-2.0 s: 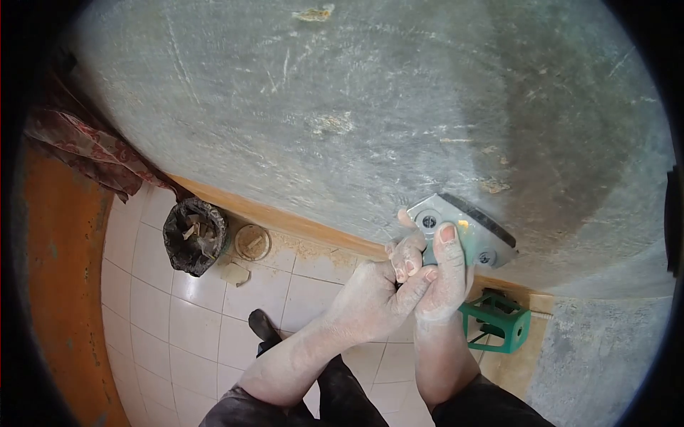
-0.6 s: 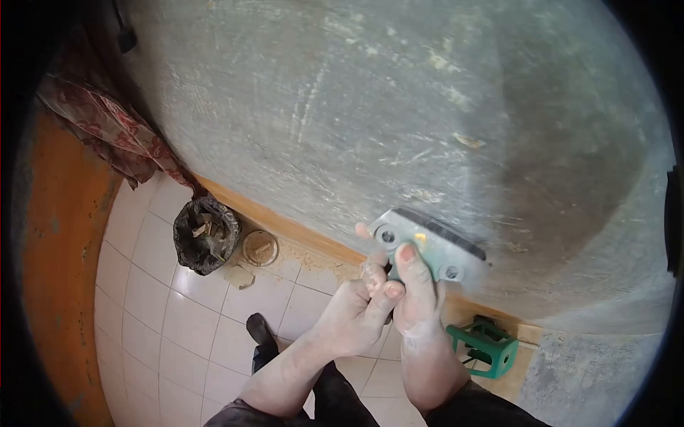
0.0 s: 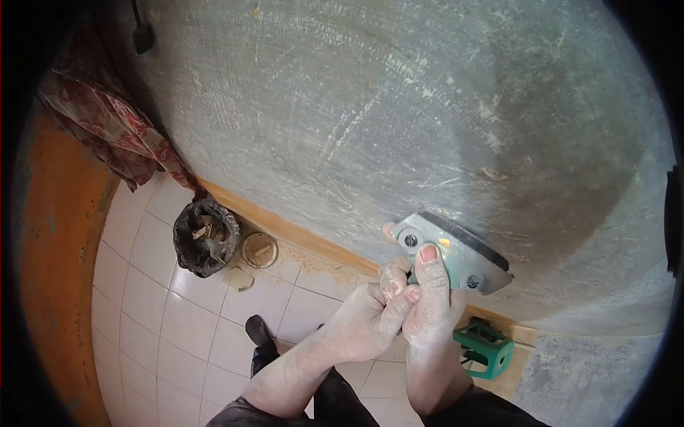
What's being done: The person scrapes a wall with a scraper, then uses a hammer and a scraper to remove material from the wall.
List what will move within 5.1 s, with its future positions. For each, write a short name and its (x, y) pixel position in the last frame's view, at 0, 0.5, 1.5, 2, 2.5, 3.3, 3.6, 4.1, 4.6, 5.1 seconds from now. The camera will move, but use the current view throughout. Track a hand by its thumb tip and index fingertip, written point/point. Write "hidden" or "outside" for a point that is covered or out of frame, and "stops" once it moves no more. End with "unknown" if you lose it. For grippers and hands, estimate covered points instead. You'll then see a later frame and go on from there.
metal scraper with orange and black handle: (454, 257) (455, 264) (467, 265) (464, 256) (458, 251) (475, 266) (474, 263) (475, 267) (467, 260) (465, 261)
left hand: (414, 289)/(413, 314) (417, 295)/(412, 325) (421, 293)/(411, 330) (412, 287)/(424, 305) (414, 291)/(432, 308) (430, 293)/(449, 325) (423, 293)/(441, 338) (426, 294)/(441, 345) (416, 291)/(436, 343) (414, 293)/(434, 350)
right hand: (421, 249)/(415, 263) (424, 250)/(421, 265) (441, 249)/(413, 241) (423, 252)/(410, 271) (411, 261)/(422, 282) (434, 265)/(430, 286) (423, 268)/(422, 284) (423, 272)/(426, 282) (419, 265)/(419, 283) (419, 262)/(417, 280)

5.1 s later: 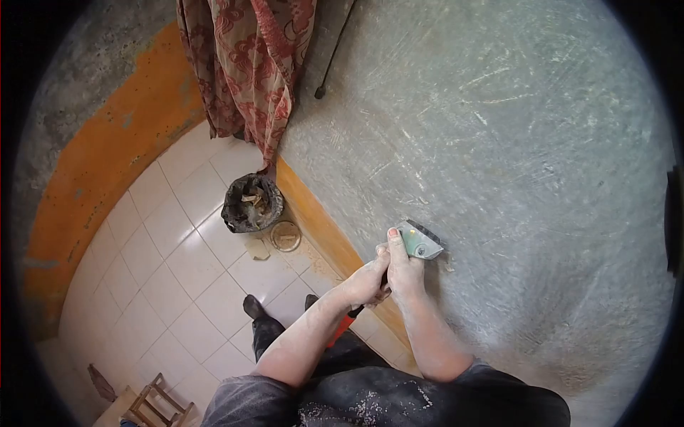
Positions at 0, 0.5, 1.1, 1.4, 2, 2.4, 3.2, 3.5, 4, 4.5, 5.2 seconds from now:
metal scraper with orange and black handle: (414, 241) (421, 246) (433, 228) (424, 231) (473, 267) (481, 281) (484, 285) (481, 287) (488, 280) (559, 253) (490, 153)
left hand: (386, 244)/(385, 286) (392, 248)/(389, 291) (410, 240)/(396, 274) (395, 230)/(378, 260) (442, 258)/(410, 276) (450, 280)/(440, 272) (456, 286)/(436, 288) (456, 289)/(429, 294) (463, 281)/(437, 290) (533, 253)/(506, 287) (452, 134)/(422, 197)
right hand: (393, 233)/(389, 243) (404, 234)/(397, 251) (420, 219)/(407, 220) (415, 212)/(402, 215) (478, 249)/(465, 246) (491, 262)/(480, 262) (494, 265)/(483, 266) (490, 266)/(481, 267) (497, 260)/(483, 257) (552, 264)/(527, 255) (478, 133)/(451, 133)

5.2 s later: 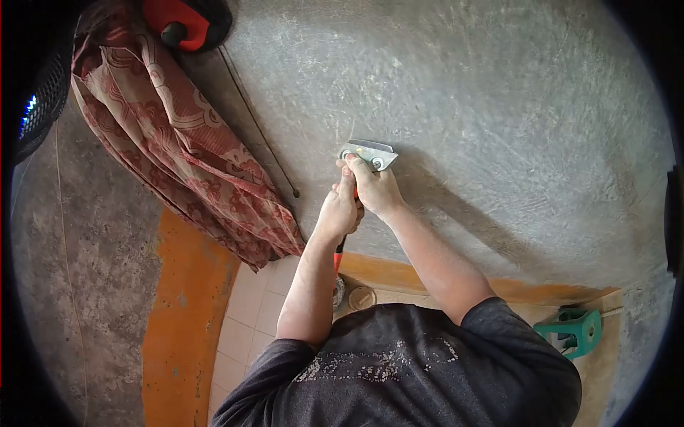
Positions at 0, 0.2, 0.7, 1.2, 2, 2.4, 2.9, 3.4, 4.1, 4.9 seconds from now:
metal scraper with orange and black handle: (367, 157) (367, 157) (366, 166) (365, 158) (365, 169) (368, 166) (367, 168) (355, 163) stops
left hand: (344, 168)/(360, 201) (342, 168)/(364, 197) (344, 168)/(353, 174) (342, 161)/(353, 177) (343, 168)/(353, 175) (348, 172)/(359, 173) (346, 173)/(359, 181) (334, 171)/(353, 188) (330, 172)/(355, 194) (331, 171)/(351, 186)
right hand: (352, 157)/(345, 168) (351, 154)/(343, 162) (351, 154)/(340, 154) (351, 148)/(337, 146) (350, 159)/(336, 160) (352, 157)/(339, 158) (351, 159)/(338, 163) (339, 156)/(331, 164) (338, 153)/(332, 164) (338, 150)/(329, 160)

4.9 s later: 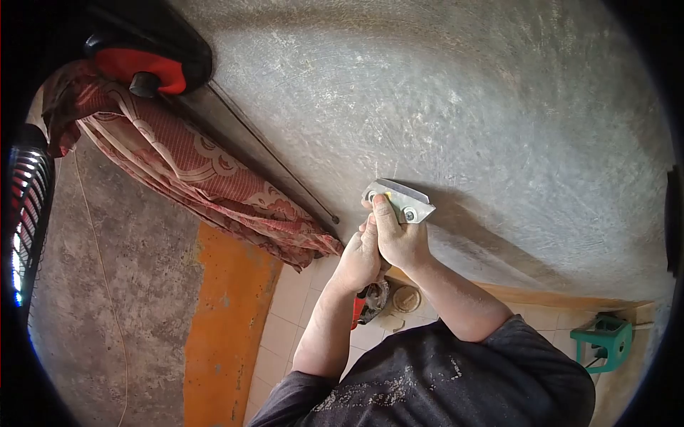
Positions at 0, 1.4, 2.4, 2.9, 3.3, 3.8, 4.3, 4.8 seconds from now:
metal scraper with orange and black handle: (397, 205) (400, 201) (413, 169) (411, 171) (409, 171) (410, 169) (411, 167) (412, 173)
left hand: (371, 217)/(395, 231) (375, 215)/(395, 229) (380, 199)/(400, 233) (379, 198)/(402, 231) (375, 194)/(405, 223) (373, 193)/(400, 231) (376, 193)/(401, 225) (377, 199)/(402, 231)
right hand: (378, 198)/(368, 207) (382, 194)/(371, 200) (388, 163)/(379, 180) (388, 163)/(380, 183) (385, 165)/(378, 175) (386, 165)/(380, 185) (387, 162)/(377, 177) (391, 167)/(383, 186)

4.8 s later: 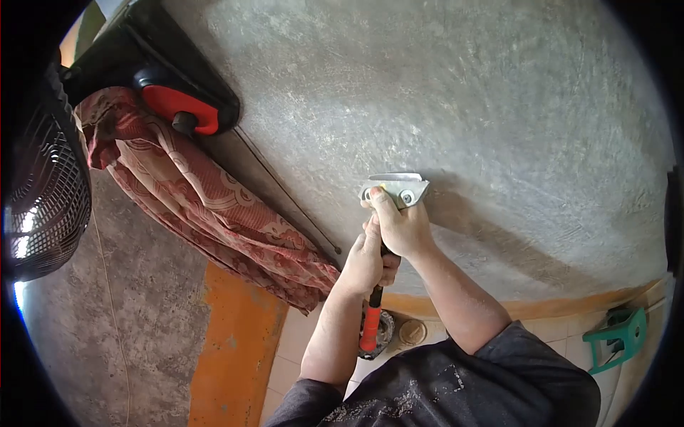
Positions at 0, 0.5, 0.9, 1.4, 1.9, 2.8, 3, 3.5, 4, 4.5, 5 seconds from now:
metal scraper with orange and black handle: (393, 192) (383, 170) (372, 142) (380, 156) (370, 140) (450, 167) (450, 156) (445, 153) (521, 185) (589, 203) (587, 197)
left hand: (369, 216)/(392, 240) (358, 200)/(381, 232) (347, 174)/(377, 211) (359, 198)/(383, 230) (350, 188)/(377, 224) (419, 204)/(431, 243) (422, 198)/(438, 236) (421, 196)/(443, 231) (503, 231)/(510, 234) (576, 233)/(579, 239) (581, 234)/(579, 248)
right hand: (377, 188)/(372, 204) (366, 175)/(363, 186) (354, 144)/(355, 165) (361, 156)/(357, 173) (352, 147)/(350, 155) (427, 158)/(419, 170) (428, 153)/(422, 163) (428, 148)/(426, 179) (515, 194)/(493, 203) (584, 195)/(574, 200) (581, 193)/(582, 210)

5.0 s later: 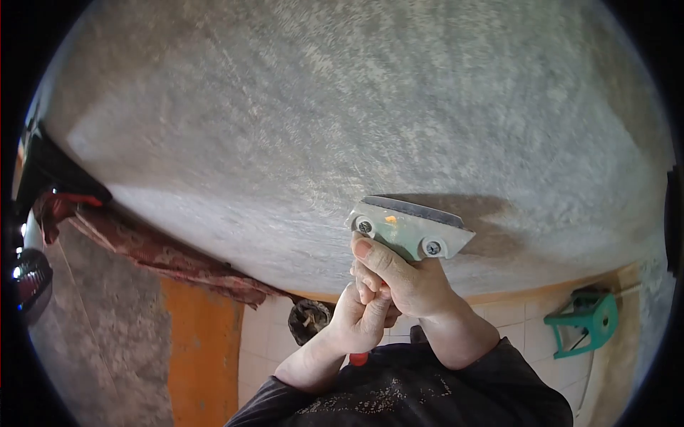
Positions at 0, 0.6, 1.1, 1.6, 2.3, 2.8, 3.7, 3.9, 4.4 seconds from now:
metal scraper with orange and black handle: (402, 235) (398, 225) (402, 226) (398, 219) (390, 217) (394, 220) stops
left hand: (385, 287)/(390, 300) (384, 283)/(384, 312) (386, 281)/(402, 307) (383, 273)/(412, 293) (379, 275)/(401, 282) (379, 275)/(401, 283) (373, 274)/(399, 296) (374, 273)/(397, 291) (376, 275)/(401, 301)
right hand: (360, 241)/(363, 265) (353, 244)/(355, 259) (359, 243)/(364, 267) (361, 243)/(378, 275) (349, 248)/(355, 260) (351, 242)/(373, 277) (355, 242)/(358, 262) (345, 241)/(351, 259) (348, 241)/(360, 266)

